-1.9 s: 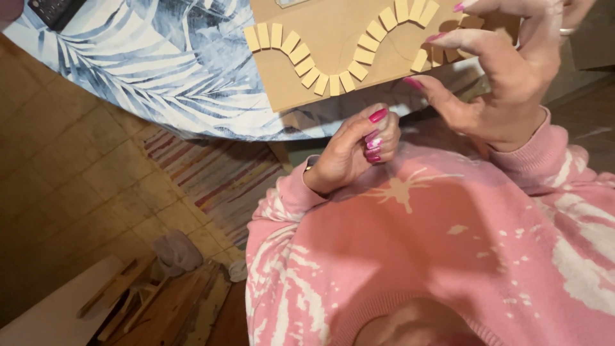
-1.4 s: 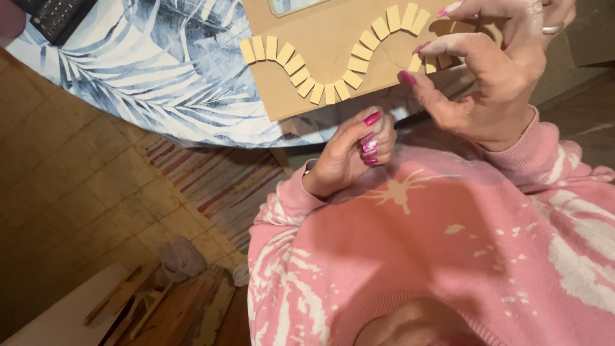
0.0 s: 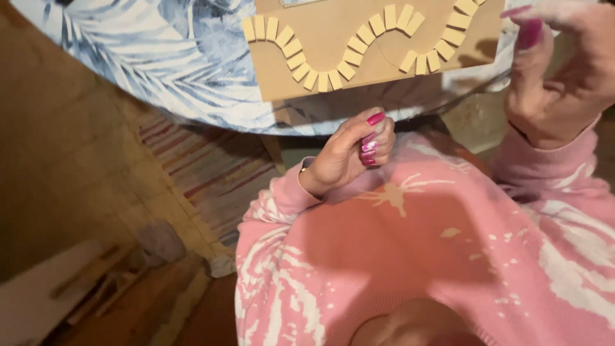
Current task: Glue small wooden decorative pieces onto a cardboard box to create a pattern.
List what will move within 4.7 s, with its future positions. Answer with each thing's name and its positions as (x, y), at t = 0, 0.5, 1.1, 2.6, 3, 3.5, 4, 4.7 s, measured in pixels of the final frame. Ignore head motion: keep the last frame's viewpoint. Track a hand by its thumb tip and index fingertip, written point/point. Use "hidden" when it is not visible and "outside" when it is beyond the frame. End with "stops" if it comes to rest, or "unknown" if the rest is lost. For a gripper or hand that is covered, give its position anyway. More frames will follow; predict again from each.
small wooden tile: (414, 24) (414, 24) (414, 24) (404, 34) (396, 33) (388, 43) (384, 49) (385, 50)
left hand: (375, 119)/(370, 136) (392, 112)/(386, 126) (394, 115)/(389, 129) (385, 149)/(376, 150) (395, 114)/(368, 66) (396, 113)/(364, 66) stops
right hand: (535, 46)/(517, 37) (471, 68)/(479, 62) (479, 32)/(475, 15) (452, 20)/(438, 17) (448, 34)/(437, 27) (452, 49)/(436, 44) (434, 50)/(413, 47) (440, 59)/(421, 49)

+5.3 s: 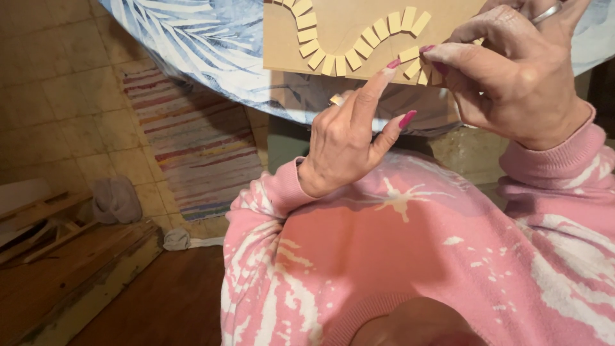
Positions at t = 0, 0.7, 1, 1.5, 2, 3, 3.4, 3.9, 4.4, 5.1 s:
handful of wooden tiles: (336, 100) (338, 102) (338, 103) (339, 106) (341, 105) (350, 110) (347, 108) (348, 109) (348, 112) (319, 122)
left hand: (403, 117)/(387, 65) (404, 120)/(389, 67) (404, 120)/(388, 67) (399, 125)/(387, 85) (401, 124)/(393, 80) (404, 133)/(414, 96) (404, 127)/(413, 90) (404, 127)/(413, 90) (402, 131)/(410, 94) (373, 135)/(370, 111)
right hand: (459, 76)/(442, 64) (462, 75)/(442, 65) (459, 80)/(436, 65) (472, 66)/(462, 50) (457, 76)/(437, 64) (461, 79)/(445, 64) (464, 78)/(448, 70) (462, 82)/(450, 71) (477, 80)/(464, 67) (554, 54)/(568, 42)

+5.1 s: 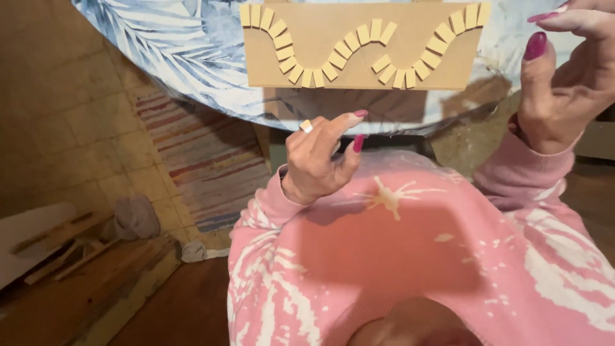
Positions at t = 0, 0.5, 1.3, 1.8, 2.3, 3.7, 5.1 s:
handful of wooden tiles: (306, 126) (312, 132) (369, 144) (372, 136) (370, 136) (379, 144) hidden
left hand: (359, 136)/(354, 113) (362, 148)/(360, 130) (369, 128)/(382, 132) (358, 107)/(391, 116) (357, 108)/(389, 118) (371, 115)/(409, 121) (368, 118)/(353, 143)
right hand: (535, 42)/(548, 29) (432, 31)/(427, 14) (413, 46)/(427, 22) (431, 52)/(431, 27) (401, 32)/(429, 12) (381, 149)/(385, 133) (392, 51)/(376, 15)

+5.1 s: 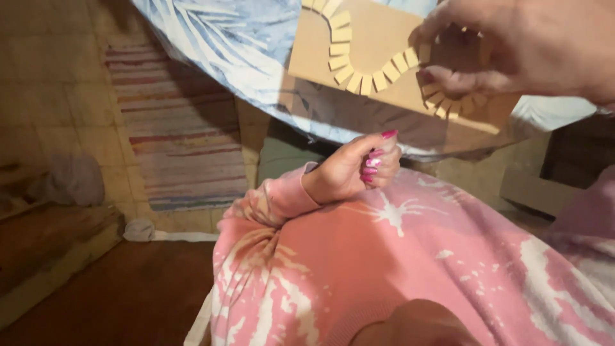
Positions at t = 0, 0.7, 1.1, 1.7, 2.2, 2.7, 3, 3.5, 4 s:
right hand: (436, 78)/(429, 40) (432, 84)/(416, 42) (427, 89)/(410, 44) (422, 85)/(409, 48) (427, 89)/(407, 46) (433, 74)/(421, 41) (429, 74)/(409, 47) stops

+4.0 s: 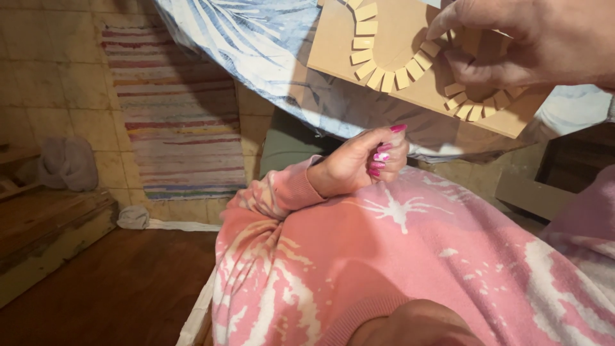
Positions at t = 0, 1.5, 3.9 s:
right hand: (450, 69)/(432, 40) (455, 103)/(435, 70) unknown

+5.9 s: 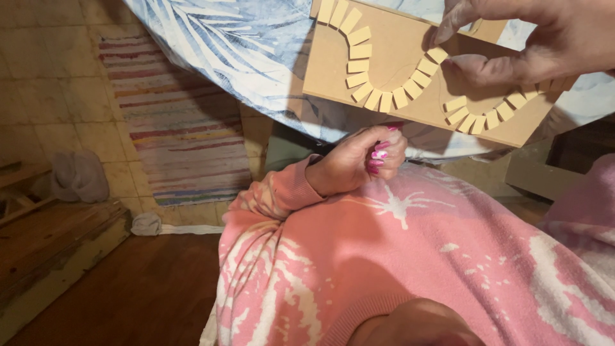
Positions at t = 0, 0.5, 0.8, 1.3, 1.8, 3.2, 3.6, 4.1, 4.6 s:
handful of wooden tiles: hidden hidden (393, 159) (406, 181) (404, 184) hidden hidden hidden hidden
small wooden tile: (437, 55) (448, 79) (455, 95) stops
left hand: (395, 134)/(375, 152) (392, 132)/(373, 150) (396, 139)/(406, 153) (391, 160)/(438, 144) (385, 153)/(435, 136) (407, 167)/(389, 182) (406, 166)/(394, 177) (407, 165)/(391, 178) (405, 166)/(389, 180)

